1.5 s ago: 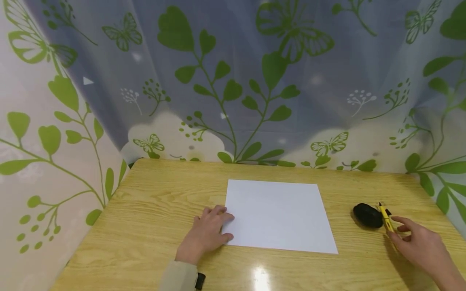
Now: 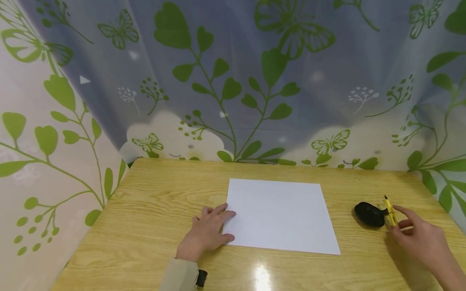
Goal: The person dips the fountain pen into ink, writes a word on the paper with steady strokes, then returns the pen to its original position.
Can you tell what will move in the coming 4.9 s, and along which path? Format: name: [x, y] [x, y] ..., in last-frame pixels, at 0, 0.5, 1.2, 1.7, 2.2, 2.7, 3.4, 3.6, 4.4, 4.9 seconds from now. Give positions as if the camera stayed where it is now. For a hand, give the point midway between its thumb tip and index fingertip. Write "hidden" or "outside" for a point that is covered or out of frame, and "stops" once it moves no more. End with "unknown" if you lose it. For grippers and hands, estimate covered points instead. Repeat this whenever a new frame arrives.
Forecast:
yellow fountain pen: [392, 213] [393, 209] [376, 212] [375, 206] [402, 222] [403, 225] [396, 221] stops
right hand: [385, 212] [377, 207] [371, 209] [369, 206] [376, 209] [374, 211] [370, 213] stops

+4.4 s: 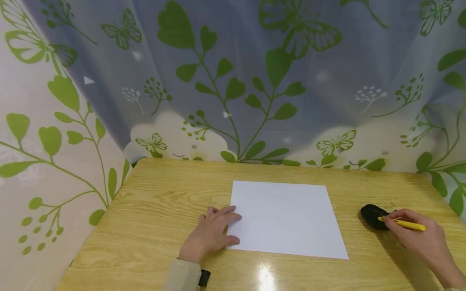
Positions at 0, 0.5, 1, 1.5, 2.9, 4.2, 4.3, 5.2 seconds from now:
yellow fountain pen: [403, 223] [402, 222] [407, 218] [395, 213] [337, 205] [300, 202] [296, 202] [275, 200]
right hand: [377, 216] [377, 213] [379, 206] [368, 200] [317, 194] [283, 198] [280, 198] [263, 198]

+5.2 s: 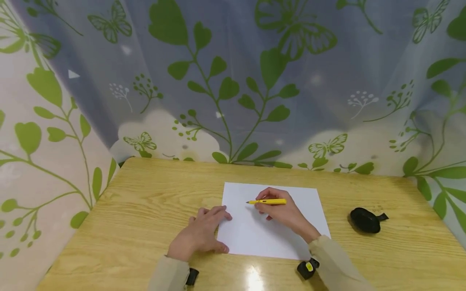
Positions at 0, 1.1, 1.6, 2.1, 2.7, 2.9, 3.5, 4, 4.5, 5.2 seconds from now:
yellow fountain pen: [267, 202] [253, 203] [253, 203] [258, 202] [263, 203] [265, 203] [272, 203] [277, 204] [285, 204] [292, 205]
right hand: [255, 201] [242, 203] [243, 203] [247, 204] [252, 204] [254, 204] [260, 205] [266, 205] [272, 205] [279, 205]

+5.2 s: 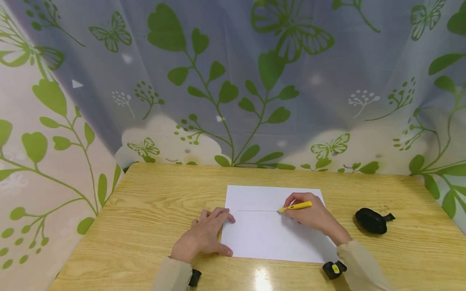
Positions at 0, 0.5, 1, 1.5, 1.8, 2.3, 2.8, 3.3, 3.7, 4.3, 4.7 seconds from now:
yellow fountain pen: [296, 207] [304, 207] [311, 208] [319, 209] [321, 209] [326, 210] [332, 211] [334, 212] [335, 211] [311, 202] [297, 193]
right hand: [282, 207] [288, 207] [295, 208] [302, 209] [305, 208] [308, 210] [313, 211] [315, 211] [315, 209] [294, 198] [282, 191]

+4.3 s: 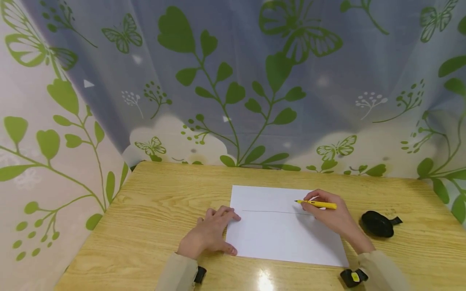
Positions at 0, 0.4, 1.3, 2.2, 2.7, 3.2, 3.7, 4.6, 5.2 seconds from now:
yellow fountain pen: [317, 204] [302, 194] [296, 191] [296, 192] [296, 194] [296, 195] [296, 198] [294, 206] [292, 209]
right hand: [300, 199] [287, 192] [282, 189] [282, 190] [282, 192] [282, 195] [282, 198] [280, 207] [279, 210]

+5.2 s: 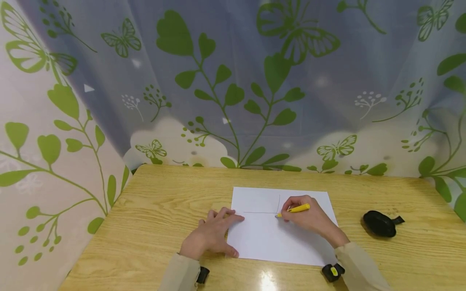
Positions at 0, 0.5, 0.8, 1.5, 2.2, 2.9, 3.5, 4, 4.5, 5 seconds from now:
yellow fountain pen: [293, 210] [293, 212] [292, 213] [287, 219] [281, 226] [276, 232] [270, 237] [287, 214] [302, 212] [298, 213]
right hand: [280, 211] [279, 212] [278, 214] [274, 221] [268, 230] [263, 237] [259, 241] [271, 215] [286, 208] [283, 209]

